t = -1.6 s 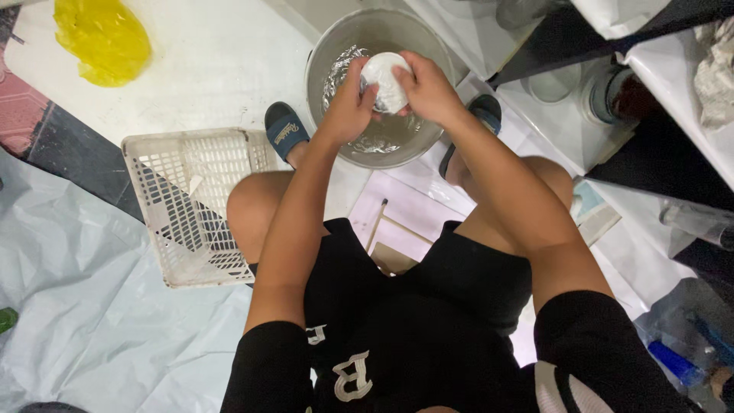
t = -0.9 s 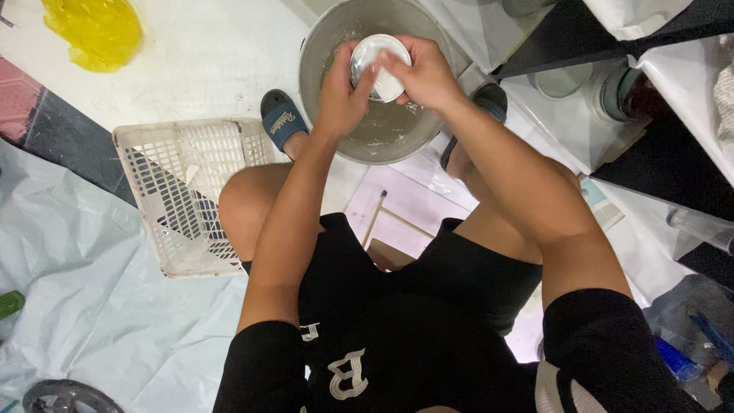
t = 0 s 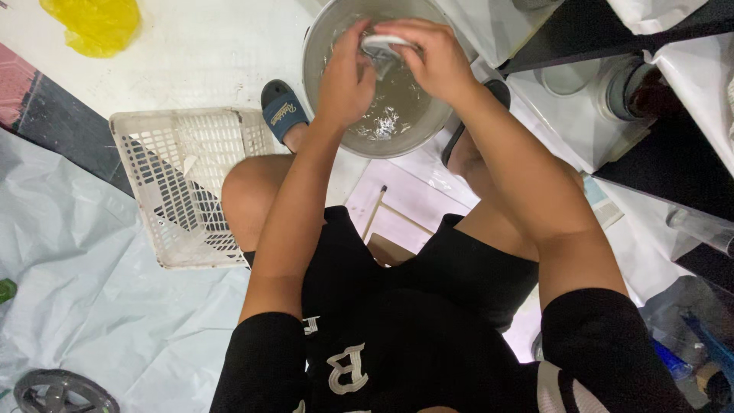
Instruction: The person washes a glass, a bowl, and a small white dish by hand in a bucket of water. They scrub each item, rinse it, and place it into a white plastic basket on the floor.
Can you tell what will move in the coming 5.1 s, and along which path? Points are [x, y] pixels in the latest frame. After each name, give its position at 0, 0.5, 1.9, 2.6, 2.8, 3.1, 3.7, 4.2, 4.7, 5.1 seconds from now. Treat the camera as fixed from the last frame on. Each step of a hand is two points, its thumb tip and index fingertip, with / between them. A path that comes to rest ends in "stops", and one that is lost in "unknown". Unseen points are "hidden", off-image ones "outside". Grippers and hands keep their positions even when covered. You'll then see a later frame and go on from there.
small white dish: [387, 46] [381, 63] [391, 70] [399, 69] [399, 58] [400, 60] [391, 58] [374, 73] [367, 73] [394, 67]
left hand: [367, 64]/[362, 18] [369, 77]/[363, 39] [388, 77]/[379, 47] [394, 65]/[388, 49] [390, 62]/[386, 32] [398, 69]/[384, 39] [382, 87]/[365, 41] [363, 76]/[358, 43] [356, 69]/[350, 42] [382, 60]/[372, 50]
right hand: [402, 50]/[382, 27] [382, 49]/[378, 34] [404, 65]/[401, 49] [401, 53]/[396, 61] [410, 52]/[400, 44] [395, 48]/[396, 44] [405, 56]/[389, 39] [374, 59]/[374, 53] [367, 62]/[365, 61] [402, 58]/[399, 56]

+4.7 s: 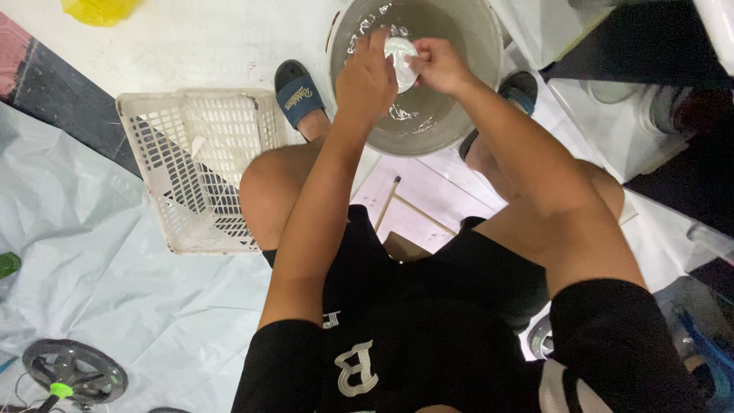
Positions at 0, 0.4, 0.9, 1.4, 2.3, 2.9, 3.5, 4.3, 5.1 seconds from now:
small white dish: [398, 64] [429, 60] [423, 61] [428, 44] [425, 64] [419, 84] [421, 90] [409, 44] [193, 197]
left hand: [389, 60]/[385, 30] [418, 53]/[407, 40] [416, 54]/[408, 39] [399, 70]/[398, 20] [398, 71]/[398, 36] [400, 77]/[401, 49] [403, 82]/[400, 55] [387, 40]/[381, 53] [185, 204]/[187, 207]
right hand: [398, 51]/[395, 50] [439, 50]/[434, 47] [431, 48]/[423, 53] [454, 44]/[437, 22] [436, 56]/[426, 44] [427, 83]/[420, 76] [424, 84]/[422, 74] [453, 53]/[458, 18] [266, 219]/[252, 178]

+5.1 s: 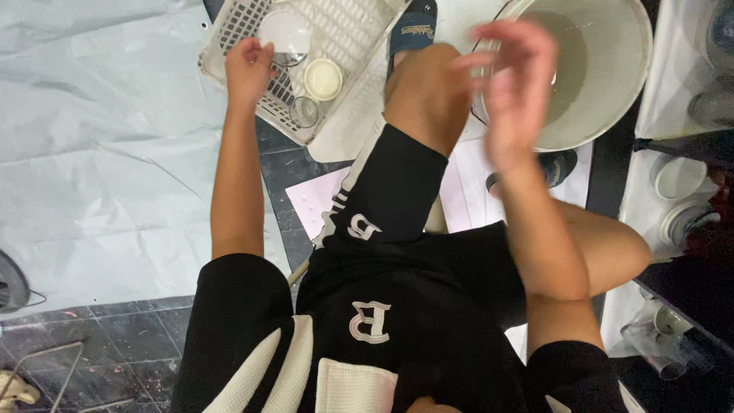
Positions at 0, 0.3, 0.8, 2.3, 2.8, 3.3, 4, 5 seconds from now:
small white dish: [284, 38] [308, 55] [321, 77] hidden hidden hidden hidden hidden
clear drinking glass: hidden hidden hidden hidden hidden outside [569, 95] [547, 80]
left hand: [274, 37]/[270, 42] [304, 45]/[293, 46] [316, 69]/[310, 66] [708, 55]/outside unknown
right hand: [502, 78]/[507, 37] [350, 137]/[332, 122] [437, 100]/[384, 94] [679, 158]/[692, 95] [674, 129]/[698, 87] [658, 117]/[693, 83] [556, 92]/[553, 92] [515, 103]/[546, 70]

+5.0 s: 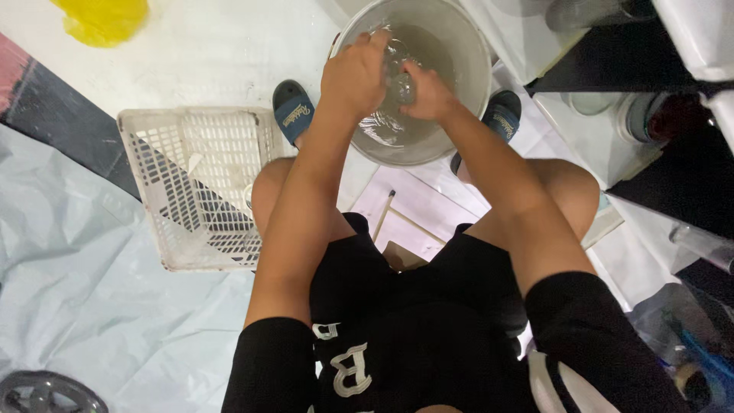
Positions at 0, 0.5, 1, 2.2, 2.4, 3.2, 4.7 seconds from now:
clear drinking glass: [398, 83] [418, 88] [404, 82] [389, 99] [393, 95] [413, 75] [404, 89]
left hand: [377, 75]/[385, 39] [404, 122]/[407, 61] [394, 111]/[386, 72] [400, 111]/[365, 97] [412, 98]/[379, 101] [408, 98]/[405, 49] [405, 119]/[418, 76]
right hand: [396, 110]/[398, 67] [407, 114]/[425, 61] [401, 115]/[399, 86] [426, 113]/[424, 89] [429, 109]/[426, 83] [452, 79]/[431, 65] [400, 131]/[414, 110]

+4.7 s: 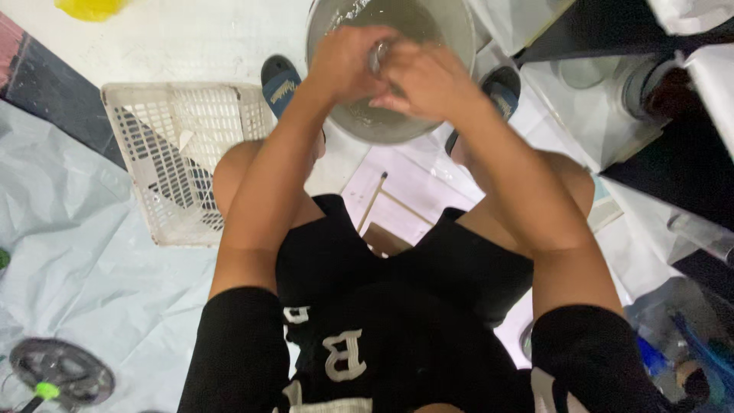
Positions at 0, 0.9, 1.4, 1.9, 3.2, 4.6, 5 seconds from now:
left hand: [384, 92]/[395, 44] [385, 68]/[375, 13] [368, 91]/[357, 52] [408, 47]/[382, 41] [391, 81]/[384, 32] [374, 83]/[375, 39] [371, 89]/[368, 44]
right hand: [374, 102]/[391, 81] [427, 37]/[411, 45] [410, 93]/[410, 72] [390, 118]/[387, 98] [407, 81]/[380, 61] [415, 68]/[393, 53] [423, 73]/[406, 50]

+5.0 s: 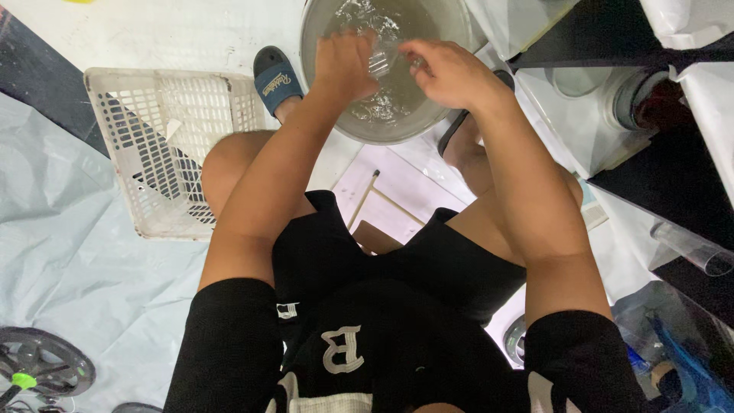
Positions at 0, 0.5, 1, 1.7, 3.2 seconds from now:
clear drinking glass: [380, 57] [356, 100] [366, 82] [387, 46] [375, 63]
left hand: [367, 85]/[365, 39] [380, 109]/[361, 84] [388, 83]/[368, 51] [391, 71]/[389, 21] [372, 70]/[368, 42]
right hand: [419, 73]/[403, 48] [406, 80]/[397, 53] [416, 78]/[409, 49] [419, 64]/[392, 44] [384, 85]/[368, 65]

